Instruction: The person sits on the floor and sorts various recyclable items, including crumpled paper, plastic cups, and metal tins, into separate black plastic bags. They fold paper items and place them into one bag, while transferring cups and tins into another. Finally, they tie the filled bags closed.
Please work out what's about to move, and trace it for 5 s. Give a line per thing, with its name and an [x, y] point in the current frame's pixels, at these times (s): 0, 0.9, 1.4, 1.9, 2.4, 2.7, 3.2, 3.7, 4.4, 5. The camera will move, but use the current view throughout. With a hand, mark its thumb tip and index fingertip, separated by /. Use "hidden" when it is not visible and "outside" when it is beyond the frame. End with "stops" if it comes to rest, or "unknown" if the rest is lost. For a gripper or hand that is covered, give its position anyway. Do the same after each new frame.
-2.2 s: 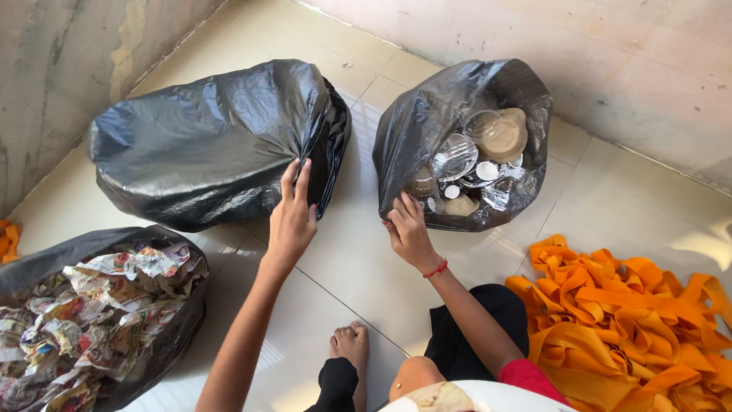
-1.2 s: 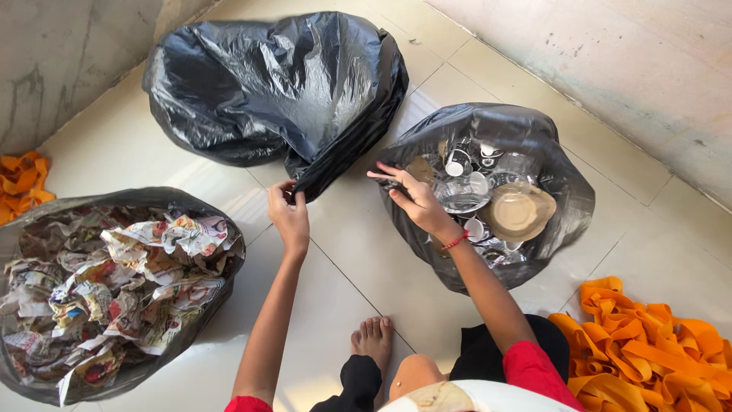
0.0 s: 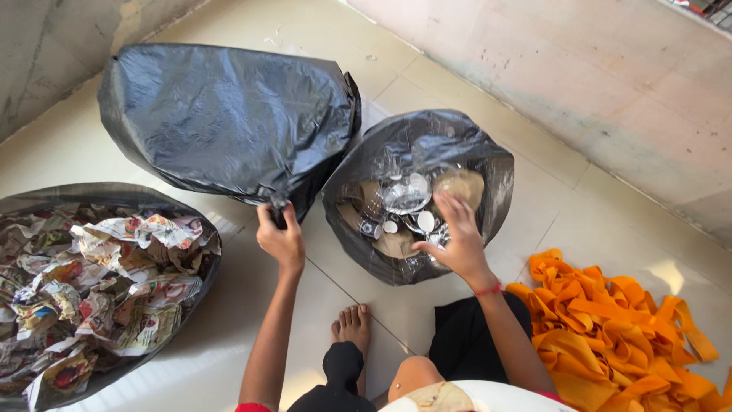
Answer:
large black plastic bag: [231, 120] [216, 119] [211, 114] [195, 121] [185, 146] [209, 164] [178, 137] [156, 109] [140, 58] [151, 57]
bunch of clear cups and a brown bowl: hidden [397, 186] [416, 162] hidden hidden hidden hidden hidden hidden hidden
handful of clear plastic cups: hidden hidden hidden hidden hidden hidden [377, 175] [382, 138] hidden hidden
left hand: [289, 203]/[280, 209] [253, 178]/[237, 138] [234, 168]/[201, 120] [221, 175]/[204, 133] [182, 204]/[203, 194] [178, 198]/[180, 180] [194, 169]/[182, 131] [203, 120]/[180, 69] [160, 107]/[118, 75] [119, 140]/[44, 118]
right hand: [414, 244]/[436, 195] [395, 183]/[395, 173] [433, 164]/[431, 149] [240, 134]/[232, 127] [313, 194]/[306, 181] [333, 220]/[329, 207] [357, 193]/[357, 159] [379, 151]/[385, 128] [244, 117]/[248, 106] [261, 68]/[212, 20]

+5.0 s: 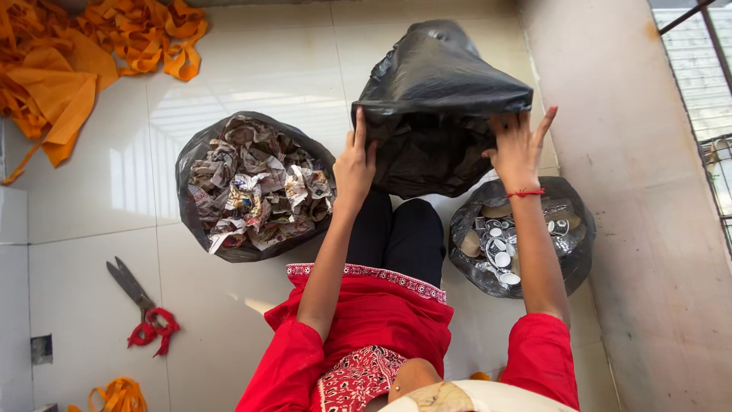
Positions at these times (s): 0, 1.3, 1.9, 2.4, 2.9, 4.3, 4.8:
large black plastic bag: [437, 109] [414, 113] [408, 131] [416, 160] [427, 165] [421, 129] [412, 124]
wad of crumpled newspaper: [295, 192] [295, 192] [295, 192] [295, 192] [295, 192] [365, 182] [431, 163]
left hand: [374, 142]/[358, 109] [338, 84]/[362, 82] [409, 206]/[416, 180] [379, 226]/[384, 214] [384, 234]/[384, 220] [382, 232]/[387, 219] [402, 250]/[409, 232]
right hand: [484, 157]/[491, 110] [489, 133]/[488, 122] [496, 190]/[490, 183] [426, 226]/[433, 211] [284, 231]/[268, 172] [377, 191]/[381, 156] [467, 159]/[467, 142]

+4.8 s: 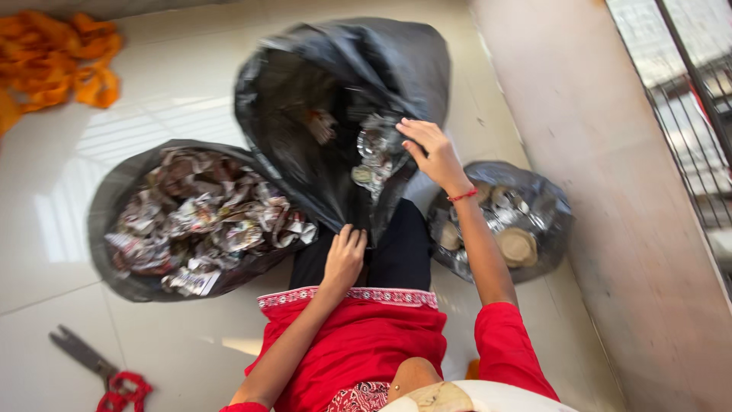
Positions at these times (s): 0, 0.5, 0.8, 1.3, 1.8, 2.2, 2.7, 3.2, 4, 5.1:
large black plastic bag: [343, 114] [318, 136] [329, 140] [352, 149] [346, 131] [315, 138] [307, 137] [316, 144] [324, 140] [306, 143]
bunch of printed cups and a brown bowl: hidden [517, 239] [517, 239] [517, 239] [511, 217] [311, 225] [312, 248] [303, 222] [339, 222] hidden
left hand: [360, 249]/[364, 229] [385, 262]/[404, 238] [391, 267]/[391, 240] [402, 280]/[396, 244] [386, 265]/[414, 247] [387, 276]/[397, 272] [391, 277]/[407, 265] [394, 280]/[412, 265] [388, 282]/[414, 258] [400, 274]/[408, 249]
right hand: [408, 144]/[405, 126] [458, 249]/[487, 217] [468, 255]/[485, 219] [479, 249]/[487, 224] [499, 220]/[528, 205] [325, 260]/[311, 244] [338, 267]/[313, 266] [314, 246]/[296, 226] [350, 242]/[331, 227] [239, 277]/[196, 237]

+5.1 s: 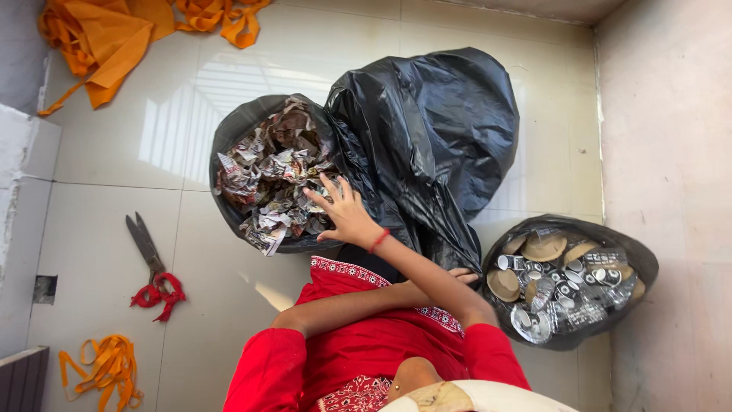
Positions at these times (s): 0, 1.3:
large black plastic bag: [421, 149] [433, 131]
wad of crumpled newspaper: [309, 195] [407, 211]
right hand: [321, 238]/[308, 188] [431, 209]/[435, 182]

